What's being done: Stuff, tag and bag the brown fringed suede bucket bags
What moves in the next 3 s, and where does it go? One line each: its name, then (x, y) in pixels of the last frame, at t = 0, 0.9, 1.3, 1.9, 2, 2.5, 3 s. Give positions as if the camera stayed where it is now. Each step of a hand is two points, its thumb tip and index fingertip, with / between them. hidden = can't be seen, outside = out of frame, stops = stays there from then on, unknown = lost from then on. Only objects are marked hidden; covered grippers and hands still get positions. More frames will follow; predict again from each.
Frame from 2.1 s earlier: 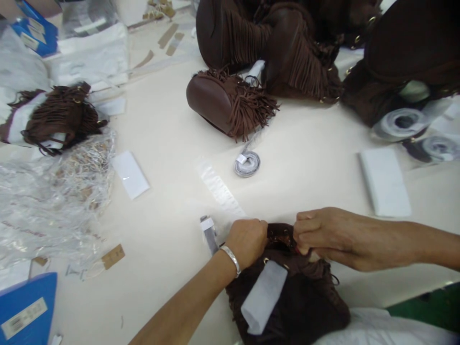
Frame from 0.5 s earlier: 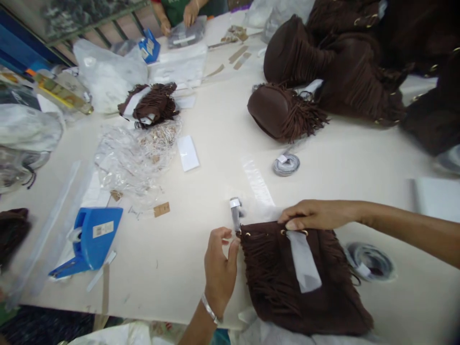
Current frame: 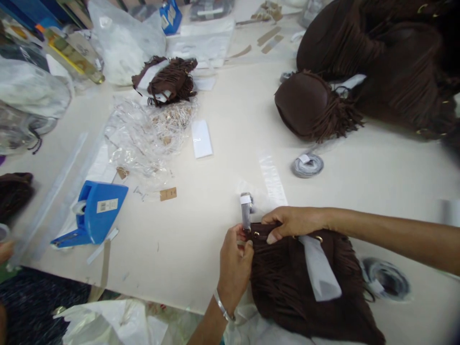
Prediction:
brown fringed suede bucket bag: (313, 285) (317, 277) (315, 273) stops
small coiled strap wrapped in tissue: (247, 206) (251, 215) (249, 216) (245, 217) (243, 216) (247, 213) (243, 214)
left hand: (248, 243)/(247, 228) (258, 231)/(259, 230) (258, 237)/(261, 224) (255, 229)/(253, 219) (259, 234)/(252, 221) (259, 235)/(255, 222) (256, 234)/(250, 222)
right hand: (273, 245)/(270, 241) (272, 238)/(267, 247) (267, 241)/(260, 243) (263, 241)/(260, 242) (263, 241)/(261, 242) (265, 241)/(256, 237) (263, 230)/(257, 230)

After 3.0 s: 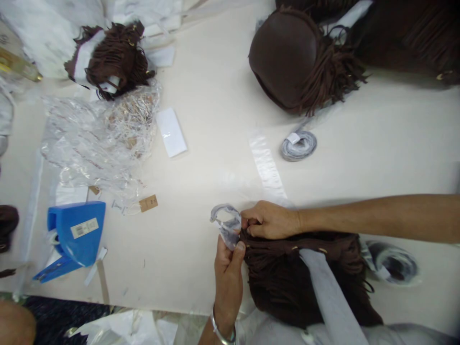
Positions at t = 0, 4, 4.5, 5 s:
brown fringed suede bucket bag: (308, 280) hidden hidden (305, 262)
small coiled strap wrapped in tissue: (226, 219) hidden hidden (226, 209)
right hand: (252, 232)/(246, 233) outside outside unknown

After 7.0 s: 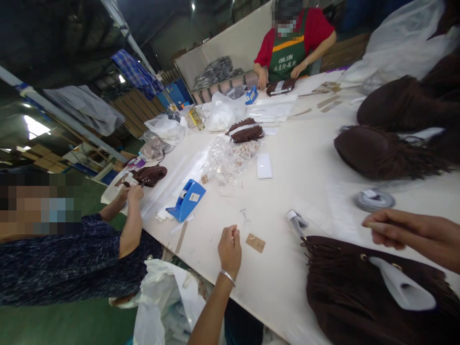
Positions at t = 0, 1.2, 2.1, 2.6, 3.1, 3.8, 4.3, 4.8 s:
brown card hang tag with string: (255, 242) (323, 237) (314, 206) (312, 198) (309, 200) (306, 200) stops
small coiled strap wrapped in tissue: (296, 221) (296, 221) (296, 221) (296, 221) (287, 219) (283, 221) stops
left hand: (239, 234)/(241, 227) (344, 227)/(336, 228) (333, 201)/(328, 211) (302, 222)/(296, 228) (297, 223)/(298, 231) (293, 224)/(296, 231) stops
right hand: (371, 227)/(365, 229) (350, 200)/(342, 209) (335, 203)/(333, 206) (323, 223)/(319, 225) (317, 226)/(314, 226) (310, 227)/(310, 229) stops

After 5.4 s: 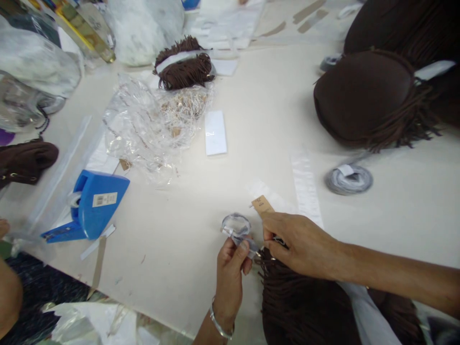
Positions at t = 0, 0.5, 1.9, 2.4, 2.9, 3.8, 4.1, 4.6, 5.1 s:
brown card hang tag with string: (263, 206) (262, 208) hidden hidden (300, 262) (272, 211) (272, 211) (271, 213) (271, 218)
small coiled strap wrapped in tissue: (236, 226) (234, 227) (238, 228) (229, 225) (227, 228) (225, 227) (224, 226) (221, 227) (231, 238)
left hand: (246, 241)/(250, 240) (246, 242)/(249, 240) (250, 261)/(256, 235) (245, 253)/(253, 242) (244, 253)/(249, 245) (242, 252)/(247, 244) (243, 251)/(248, 244) (240, 255)/(237, 240) (253, 258)/(257, 265)

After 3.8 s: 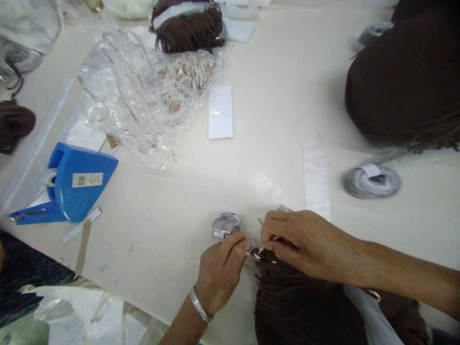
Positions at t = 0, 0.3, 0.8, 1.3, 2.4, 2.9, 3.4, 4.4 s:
small coiled strap wrapped in tissue: (226, 226) (226, 225) (223, 227) (235, 241) stops
left hand: (242, 252)/(249, 244) (243, 252)/(249, 244) (239, 255)/(238, 239) (254, 262)/(258, 268) (239, 268)/(243, 269) (223, 279)/(231, 277) (251, 268)/(250, 264) (236, 294)/(238, 292)
right hand: (273, 243)/(271, 249) (272, 246)/(270, 253) (266, 245)/(267, 254) (268, 254)/(264, 264) (262, 253)/(252, 248) (254, 269)/(251, 270) (258, 266)/(254, 262) (269, 238)/(278, 238)

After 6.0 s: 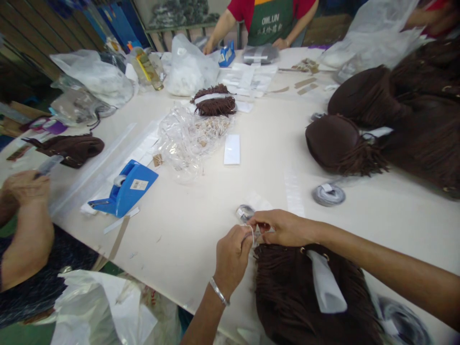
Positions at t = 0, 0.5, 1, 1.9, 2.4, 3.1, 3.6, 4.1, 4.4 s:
brown fringed suede bucket bag: (315, 295) (317, 301) (322, 302) (322, 318) (340, 283) (340, 265) (337, 270) (335, 278) (346, 285)
brown card hang tag with string: (264, 233) (206, 256) (246, 230) stops
small coiled strap wrapped in tissue: (245, 213) (245, 213) (245, 213) (245, 213) (249, 216) (285, 218) (290, 225) hidden hidden
left hand: (251, 236)/(257, 236) (203, 249)/(203, 247) (256, 254)/(260, 241) outside (256, 230)/(249, 233) (280, 241)/(284, 231) (283, 244)/(286, 246) (282, 240)/(285, 239) (282, 243)/(287, 234)
right hand: (260, 238)/(249, 231) (269, 248)/(251, 230) (332, 257)/(312, 234) outside (310, 210)/(295, 206) (281, 218)/(271, 216) (295, 235)/(287, 229) (298, 253)/(292, 261) (319, 249)/(313, 250)

